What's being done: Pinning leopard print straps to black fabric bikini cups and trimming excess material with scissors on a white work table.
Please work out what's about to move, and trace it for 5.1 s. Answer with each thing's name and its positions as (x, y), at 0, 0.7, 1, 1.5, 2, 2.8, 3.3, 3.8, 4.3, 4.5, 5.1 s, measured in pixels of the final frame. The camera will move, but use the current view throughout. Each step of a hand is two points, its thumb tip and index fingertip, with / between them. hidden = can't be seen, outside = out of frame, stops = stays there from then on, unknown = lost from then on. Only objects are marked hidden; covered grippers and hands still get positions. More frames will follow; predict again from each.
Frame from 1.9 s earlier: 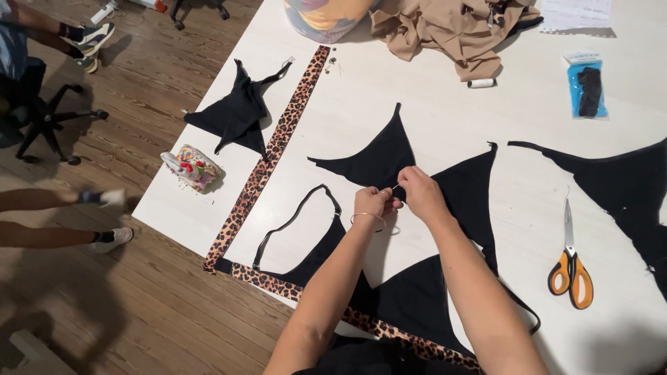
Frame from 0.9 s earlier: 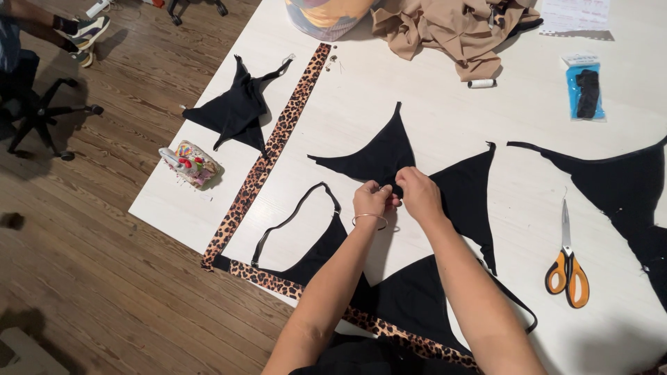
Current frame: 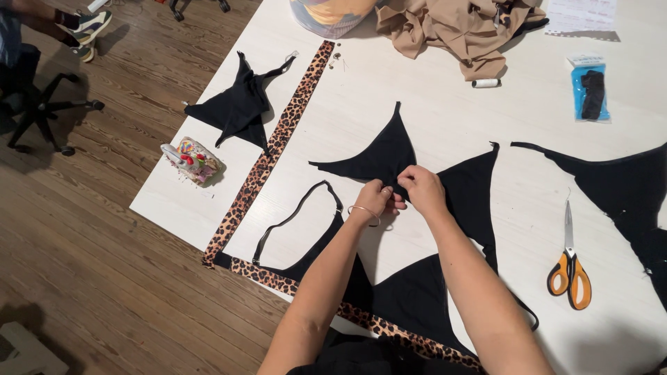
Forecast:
black bikini cups pinned together: (415, 182) (421, 192) stops
silver sewing pin: hidden hidden hidden hidden hidden hidden hidden hidden (454, 201) (445, 203) (438, 208)
left hand: (402, 189)/(399, 196) (384, 189)/(373, 192) (389, 202)/(384, 203) (417, 209)/(425, 205) (423, 217)/(426, 204) (432, 214)/(432, 212) (418, 212)/(432, 211) (424, 223)/(437, 219) (425, 225)/(438, 216) (421, 234)/(438, 216) (418, 237)/(437, 216)
right hand: (400, 179)/(398, 179) (432, 210)/(429, 207) (479, 202)/(484, 198) (536, 237)/(538, 235) (470, 212)/(464, 209) (439, 219)/(443, 215) (446, 222)/(446, 220) (447, 224)/(446, 220) (460, 198)/(453, 192) (450, 200)/(447, 197) (439, 204)/(438, 204)

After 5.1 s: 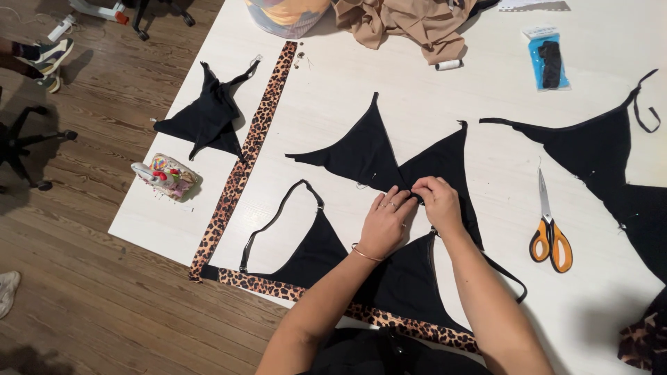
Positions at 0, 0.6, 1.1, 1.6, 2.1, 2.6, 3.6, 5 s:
left hand: (400, 222)/(415, 199) (402, 222)/(418, 200) (405, 197)/(415, 206) (417, 196)/(419, 200) (414, 197)/(416, 199) (378, 188)/(387, 186) (374, 202)/(373, 164) (192, 204)/(182, 186)
right hand: (415, 186)/(414, 187) (420, 184)/(421, 185) (421, 181)/(419, 181) (422, 179)/(420, 179) (421, 181)/(419, 181) (440, 173)/(432, 166) (367, 198)/(382, 163) (183, 173)/(182, 171)

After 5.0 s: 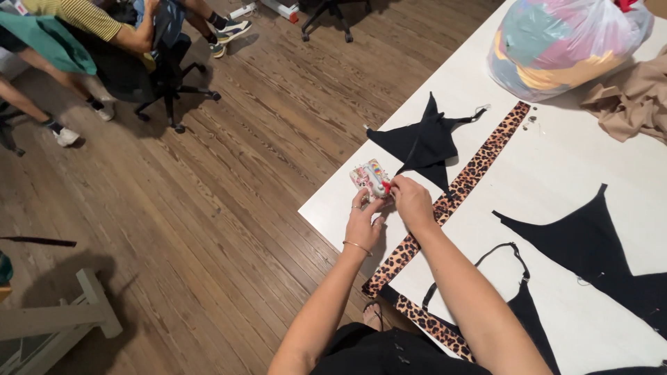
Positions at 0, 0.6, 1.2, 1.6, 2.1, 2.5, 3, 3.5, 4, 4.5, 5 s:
silver sewing pin: (391, 185) (523, 233) (647, 279) (643, 276) (640, 277) (633, 276) (631, 275) (637, 273) (640, 272) (632, 276) (632, 276)
left hand: (384, 219)/(385, 199) (485, 260)/(498, 249) (624, 313)/(619, 282) (625, 313)/(623, 280) (623, 313)/(623, 285) (623, 312)/(625, 285) (604, 287)/(592, 285) (598, 280)/(583, 278) (597, 281)/(588, 279) (583, 260)/(579, 232) (581, 262)/(568, 229)
right hand: (392, 188)/(391, 186) (525, 235)/(528, 232) (649, 275)/(645, 276) (646, 271)/(642, 272) (642, 273)/(637, 274) (631, 271)/(632, 273) (632, 268)/(630, 269) (635, 270)/(633, 272) (641, 275)/(635, 270) (646, 284)/(664, 266) outside

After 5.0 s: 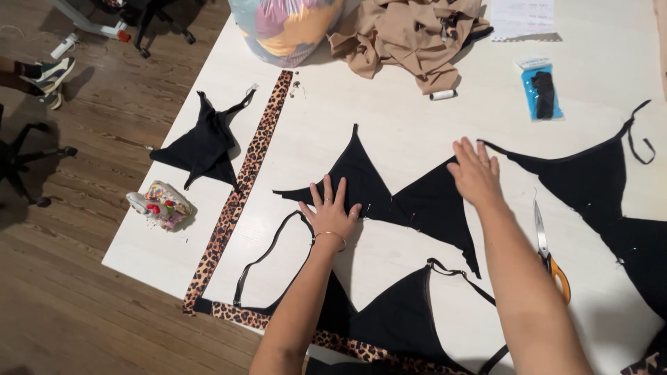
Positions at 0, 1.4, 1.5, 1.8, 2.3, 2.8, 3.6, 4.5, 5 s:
left hand: (358, 207)/(343, 180) (268, 292)/(276, 280) (290, 302)/(293, 288) (314, 290)/(316, 271) (310, 293)/(313, 270) (335, 270)/(339, 246) (319, 190)/(311, 186) (301, 192)/(296, 188) (277, 193)/(280, 188)
right hand: (447, 163)/(454, 142) (455, 297)/(450, 290) (425, 314)/(418, 300) (421, 314)/(416, 296) (438, 323)/(443, 311) (419, 282)/(426, 265) (471, 241)/(481, 239) (490, 240)/(493, 233) (496, 243)/(500, 248)

